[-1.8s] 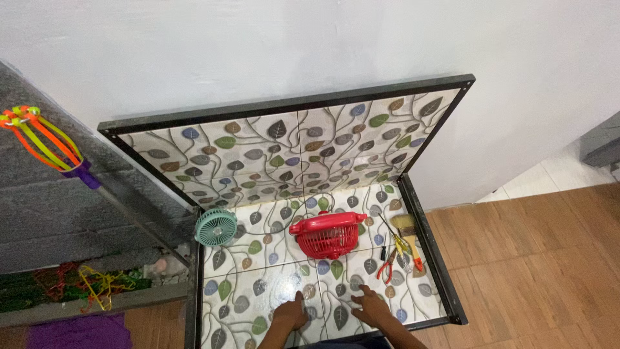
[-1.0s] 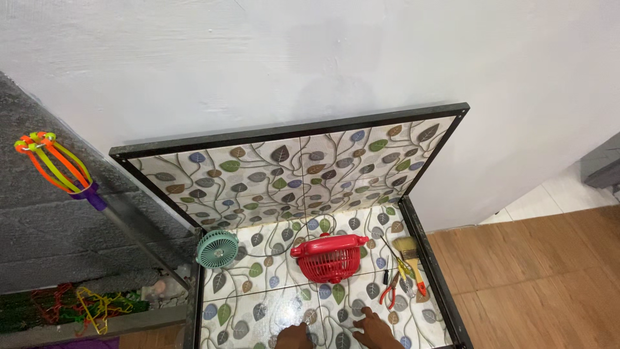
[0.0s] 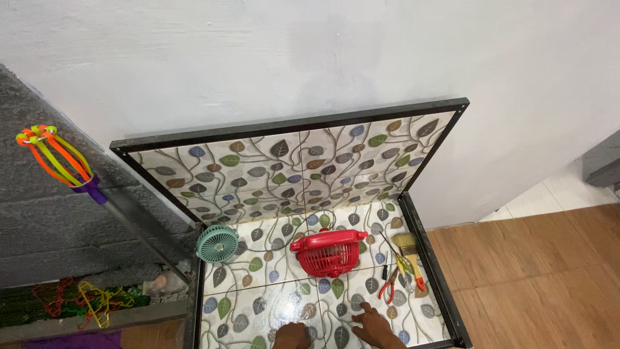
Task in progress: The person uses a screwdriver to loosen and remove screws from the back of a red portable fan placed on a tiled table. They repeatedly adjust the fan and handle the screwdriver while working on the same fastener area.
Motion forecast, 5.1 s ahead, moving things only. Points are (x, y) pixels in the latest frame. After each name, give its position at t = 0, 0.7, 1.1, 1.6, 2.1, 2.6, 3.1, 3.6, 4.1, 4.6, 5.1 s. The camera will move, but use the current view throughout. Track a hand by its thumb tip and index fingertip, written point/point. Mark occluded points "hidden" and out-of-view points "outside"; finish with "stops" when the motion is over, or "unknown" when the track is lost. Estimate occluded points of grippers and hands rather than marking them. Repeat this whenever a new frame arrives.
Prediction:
red portable fan: (328, 253) (328, 253) (327, 251) (327, 259) (323, 267) (324, 275) (335, 289) (332, 286) (322, 285) (307, 291) (302, 283)
left hand: (306, 339)/(301, 334) (313, 336)/(300, 320) (315, 256)/(282, 236) (305, 265)/(290, 248) (301, 281)/(290, 261) (302, 287)/(291, 268) (315, 309)/(303, 293) (310, 297)/(299, 290) (297, 292)/(291, 292) (276, 307)/(279, 316) (284, 315)/(291, 323)
right hand: (353, 330)/(352, 319) (352, 339)/(350, 310) (354, 255)/(369, 230) (349, 262)/(364, 233) (349, 271)/(362, 244) (354, 273)/(363, 251) (357, 275)/(362, 253) (346, 269)/(355, 247) (347, 292)/(356, 272) (320, 293)/(326, 265) (319, 273)/(328, 255)

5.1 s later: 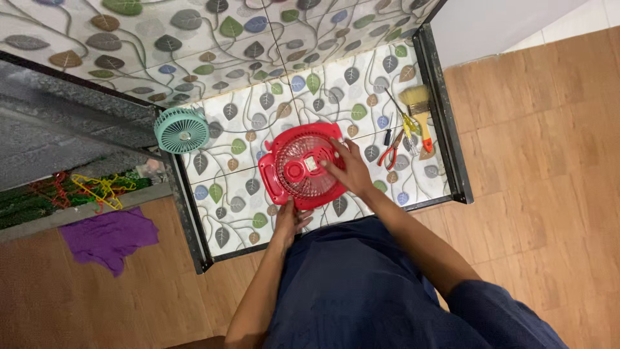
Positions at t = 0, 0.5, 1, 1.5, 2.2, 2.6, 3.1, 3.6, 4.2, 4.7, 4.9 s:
red portable fan: (304, 167) (318, 160) (320, 156) (328, 158) (329, 158) (330, 153) stops
small black-handled screwdriver: (387, 136) (387, 136) (391, 135) (384, 186) (368, 200) (368, 198) (369, 195) (366, 195) (366, 195) (359, 194) (358, 191)
left hand: (289, 197)/(298, 201) (332, 207)/(336, 210) (304, 197)/(306, 199) (327, 205)/(319, 201) (331, 203)/(326, 200) (330, 196)/(325, 195) stops
right hand: (323, 163)/(334, 138) (372, 152)/(374, 137) (380, 150)/(385, 136) (381, 189)/(383, 184) (366, 203)/(368, 196) (368, 200)/(369, 195) (369, 198)/(369, 193) (368, 199)/(369, 194) (369, 200)/(368, 193) (359, 196)/(364, 196) (361, 195)/(360, 186)

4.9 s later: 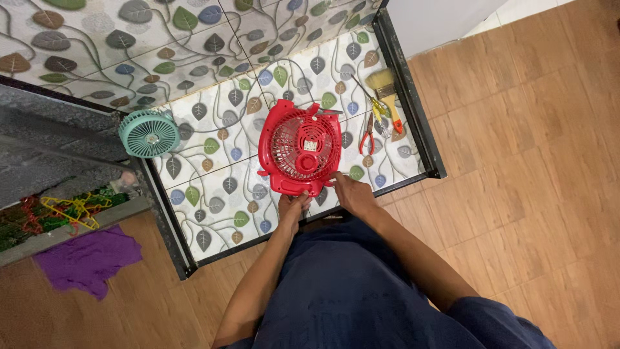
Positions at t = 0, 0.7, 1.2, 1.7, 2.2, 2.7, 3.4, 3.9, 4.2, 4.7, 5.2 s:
right hand: (335, 184)/(334, 176) (340, 188)/(335, 176) (335, 180)/(337, 172) (332, 178)/(335, 168) (334, 179)/(335, 167) (333, 180)/(334, 168) (332, 180)/(333, 168) (333, 179)/(334, 166) (336, 180)/(337, 172) (325, 185)/(326, 181) (322, 188)/(323, 184)

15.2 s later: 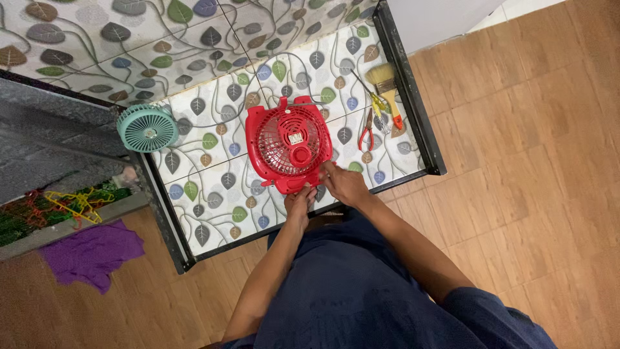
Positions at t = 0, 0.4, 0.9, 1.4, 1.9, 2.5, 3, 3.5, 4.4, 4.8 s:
small black-handled screwdriver: hidden hidden (349, 173) (343, 176) (318, 180) (305, 187) (307, 185) hidden hidden hidden
left hand: (307, 184)/(308, 185) (307, 184)/(308, 184) (308, 185)/(309, 187) (276, 188)/(278, 186) (304, 187)/(303, 191) (293, 186)/(299, 184) stops
right hand: (323, 178)/(323, 167) (322, 178)/(325, 169) (342, 175)/(342, 172) (330, 176)/(329, 171) (310, 182)/(311, 177) (302, 189)/(304, 184) (304, 188)/(306, 182) (304, 191)/(304, 187) (303, 188)/(305, 180) (307, 191)/(302, 180)

